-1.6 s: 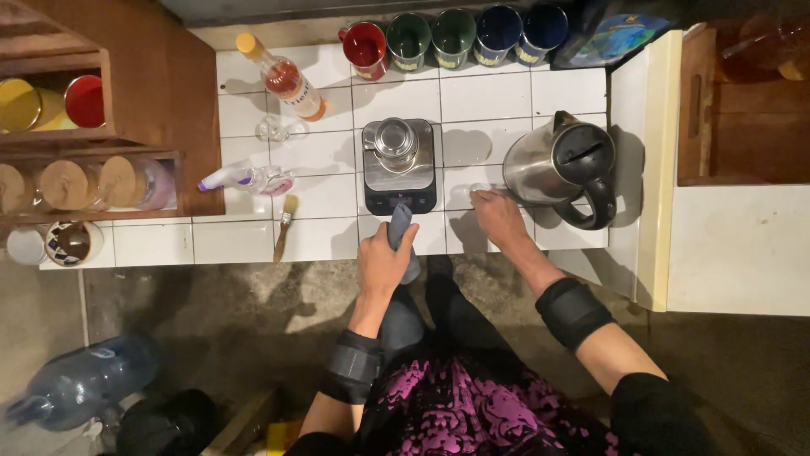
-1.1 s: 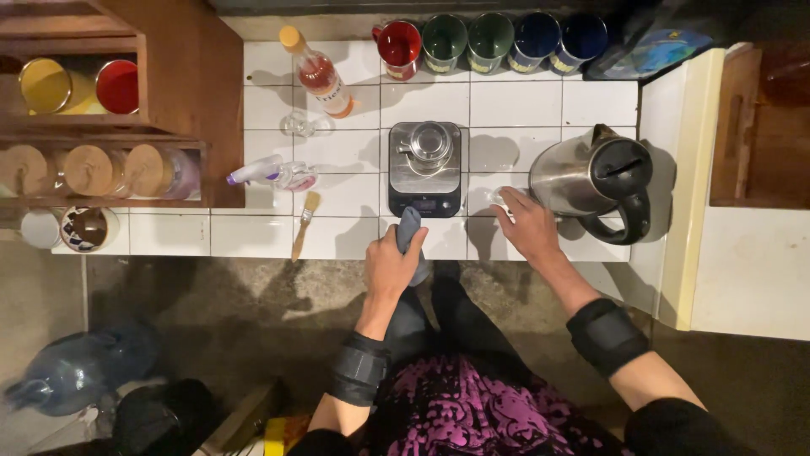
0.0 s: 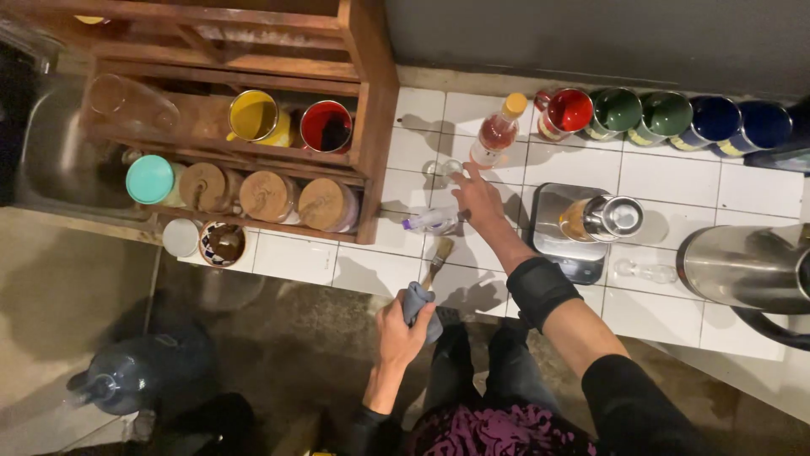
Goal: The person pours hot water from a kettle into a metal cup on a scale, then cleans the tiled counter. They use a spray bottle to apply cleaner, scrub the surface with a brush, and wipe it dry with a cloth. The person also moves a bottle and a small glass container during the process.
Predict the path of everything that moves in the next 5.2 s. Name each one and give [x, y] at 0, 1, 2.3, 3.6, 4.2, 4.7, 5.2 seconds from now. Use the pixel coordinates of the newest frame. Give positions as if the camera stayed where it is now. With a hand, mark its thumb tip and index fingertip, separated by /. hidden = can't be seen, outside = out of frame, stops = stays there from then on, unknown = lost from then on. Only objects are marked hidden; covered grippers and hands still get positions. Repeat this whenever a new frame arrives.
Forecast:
blue-gray cloth: [419, 308] [570, 296] [686, 294] [689, 283] [644, 293] [592, 310] [572, 309]
small clear stemmed glass: [445, 171] hidden [709, 278] [681, 305] [714, 287] [658, 247] [652, 251]
left hand: [433, 303]/[420, 297] [551, 267]/[573, 256] [716, 265]/[704, 279] [726, 266]/[696, 282] [675, 298]/[640, 288] [619, 312]/[591, 298] [598, 310]/[570, 303]
right hand: [455, 194]/[452, 176] [608, 298]/[606, 285] [763, 310]/[737, 292] [733, 322]/[714, 307] [728, 309]/[732, 299] [659, 264]/[672, 250] [652, 263]/[667, 250]

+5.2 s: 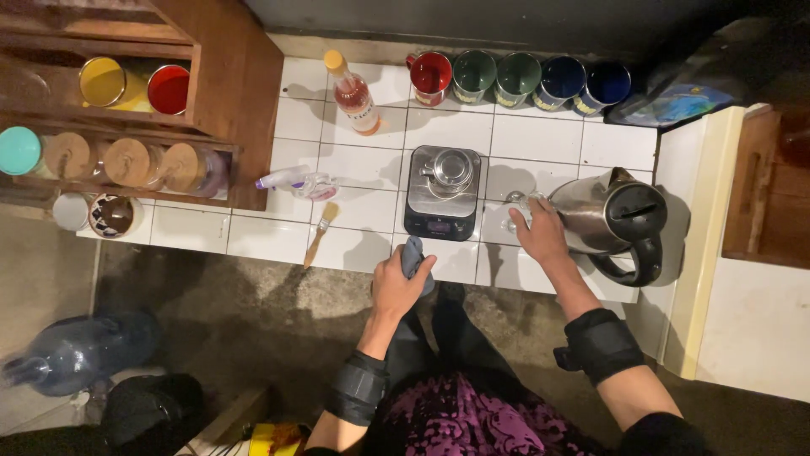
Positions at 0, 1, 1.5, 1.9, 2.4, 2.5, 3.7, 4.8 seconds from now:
blue-gray cloth: [413, 258] [377, 251] [313, 251] [264, 252] [267, 251] [275, 252] [428, 277] [296, 251]
yellow-capped bottle of orange liquid: [356, 98] [356, 98] [356, 98] [356, 98] [348, 132] [353, 146] [563, 243] [587, 257]
left hand: [433, 257]/[414, 253] [388, 246]/[374, 242] [324, 248]/[315, 245] [276, 248]/[266, 244] [280, 252]/[271, 246] [286, 252]/[276, 243] [443, 281]/[427, 266] [302, 253]/[295, 246]
right hand: [512, 211]/[531, 198] [464, 240]/[469, 247] [345, 175]/[351, 145] [286, 77]/[327, 24] [283, 123]/[289, 100] [291, 136]/[299, 114] [592, 250]/[608, 233] [310, 209]/[321, 176]

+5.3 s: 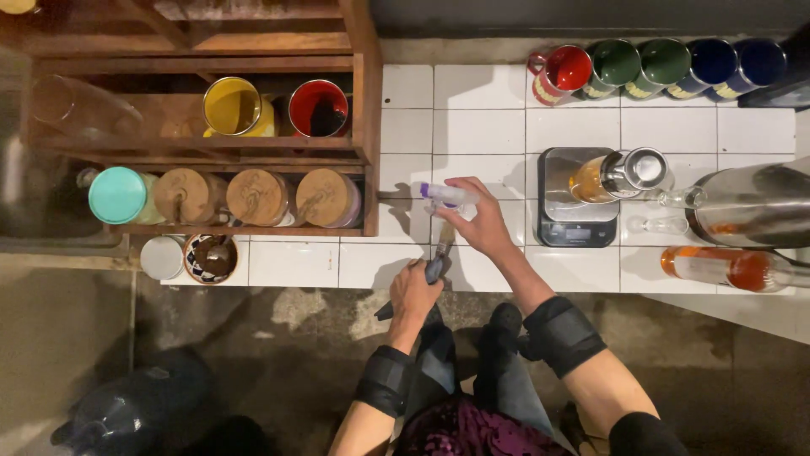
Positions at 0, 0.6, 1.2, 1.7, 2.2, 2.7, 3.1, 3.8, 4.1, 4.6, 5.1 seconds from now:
blue-gray cloth: [435, 269] [419, 274] [421, 279] [443, 294] [378, 293] [358, 271] [336, 271] [333, 281] stops
clear spray bottle with purple nozzle: [449, 199] [526, 224] [541, 235] [532, 236] stops
wooden-handled brush: [443, 243] [424, 242] [429, 238] [461, 265] [438, 240] [443, 223] [438, 196] [403, 95] [400, 159] [408, 158] [421, 167]
left hand: [438, 279]/[427, 268] [434, 270]/[418, 270] [439, 271]/[426, 268] [462, 297]/[455, 293] [353, 276]/[348, 271] [328, 259]/[318, 258] [347, 258]/[330, 252] [388, 235]/[381, 227] stops
right hand: [440, 213]/[448, 184] [514, 212]/[520, 207] [523, 267]/[568, 233] [475, 280]/[470, 270] [437, 257]/[440, 258] [444, 241]/[448, 233] [437, 205]/[444, 201] [392, 100]/[384, 83] [407, 165]/[388, 150] [406, 163]/[402, 153] [421, 169]/[422, 159]

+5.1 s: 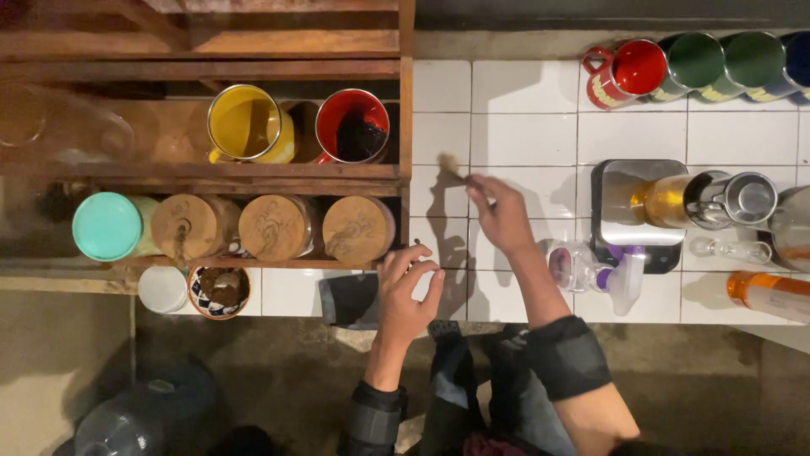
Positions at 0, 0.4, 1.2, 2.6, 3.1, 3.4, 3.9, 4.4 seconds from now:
clear spray bottle with purple nozzle: [601, 274] [601, 274] [615, 273] [449, 292] [442, 300] [447, 300] stops
wooden-handled brush: [464, 179] [458, 174] [744, 290] [602, 171] [545, 210] [530, 179] [582, 109] [588, 94]
left hand: [442, 272]/[435, 267] [446, 268]/[440, 265] [639, 304]/[622, 248] [481, 301]/[469, 281] [471, 305]/[459, 287] [475, 304]/[462, 286] [476, 302]/[459, 285] [473, 296]/[460, 279]
right hand: [474, 189]/[474, 176] [468, 184]/[467, 169] [772, 328]/[762, 291] [600, 189]/[594, 172] [564, 224]/[553, 212] [537, 195]/[535, 179] [576, 120]/[579, 104] [594, 103]/[593, 88]

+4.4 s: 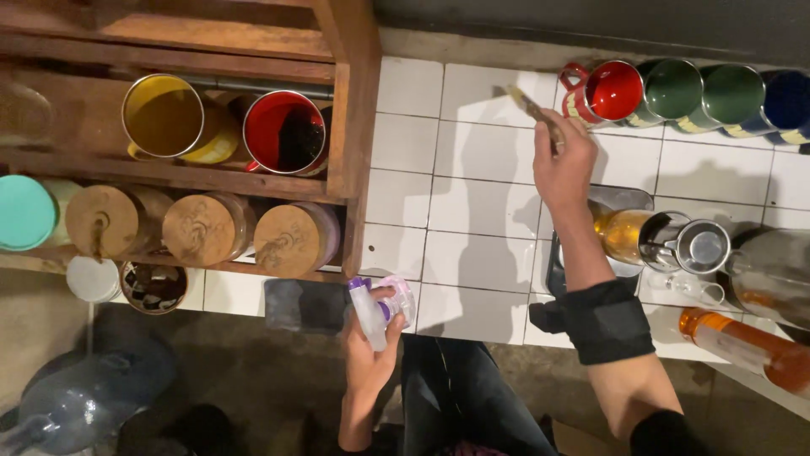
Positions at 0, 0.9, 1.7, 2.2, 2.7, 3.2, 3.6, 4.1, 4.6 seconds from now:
clear spray bottle with purple nozzle: [380, 308] [358, 333] outside outside outside outside outside outside outside
wooden-handled brush: [535, 113] [392, 182] [442, 281] [454, 283] [434, 268] [420, 250] [413, 362] [452, 385] [482, 378]
left hand: [400, 314]/[388, 295] [387, 335]/[369, 320] [370, 445]/[351, 428] outside/[351, 455] outside/[346, 453] outside/[340, 454] outside outside/[351, 455] outside/[384, 443]
right hand: [540, 124]/[541, 108] [398, 199]/[390, 187] [459, 288]/[450, 276] [474, 286]/[468, 272] [440, 285]/[433, 269] [435, 264]/[426, 245] [419, 352]/[414, 348] [476, 375]/[462, 364] [509, 380]/[494, 366]

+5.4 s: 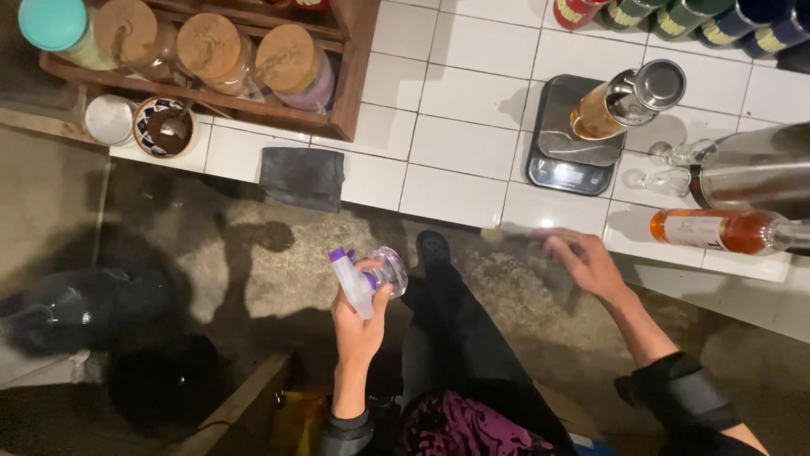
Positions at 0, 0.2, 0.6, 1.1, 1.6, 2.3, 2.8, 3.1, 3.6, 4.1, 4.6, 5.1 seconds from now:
clear spray bottle with purple nozzle: [366, 279] [372, 282] [375, 279] [379, 266] [389, 251] [371, 251] [365, 251] [356, 254] [351, 259] [330, 262] [321, 250] [335, 226]
wooden-handled brush: [516, 237] [532, 232] [509, 257] [481, 239] [515, 134] [456, 175] [470, 141] [446, 166] [419, 205] [454, 11] [386, 88] outside
left hand: [389, 285]/[376, 267] [394, 287]/[382, 270] [399, 285]/[387, 268] [401, 273]/[390, 255] [413, 256]/[399, 241] [392, 254]/[380, 239] [386, 253]/[371, 240] [378, 258]/[363, 243] [371, 260]/[356, 245] [350, 263]/[336, 247] [341, 247]/[327, 236] [355, 227]/[337, 210]
right hand: [552, 243]/[538, 243] [562, 249]/[551, 239] [538, 261]/[527, 250] [503, 242]/[492, 232] [531, 146]/[528, 130] [483, 183]/[472, 184] [491, 155]/[483, 146] [472, 165]/[461, 165] [428, 192]/[423, 201] [463, 22]/[463, 9] [405, 75]/[398, 76] outside

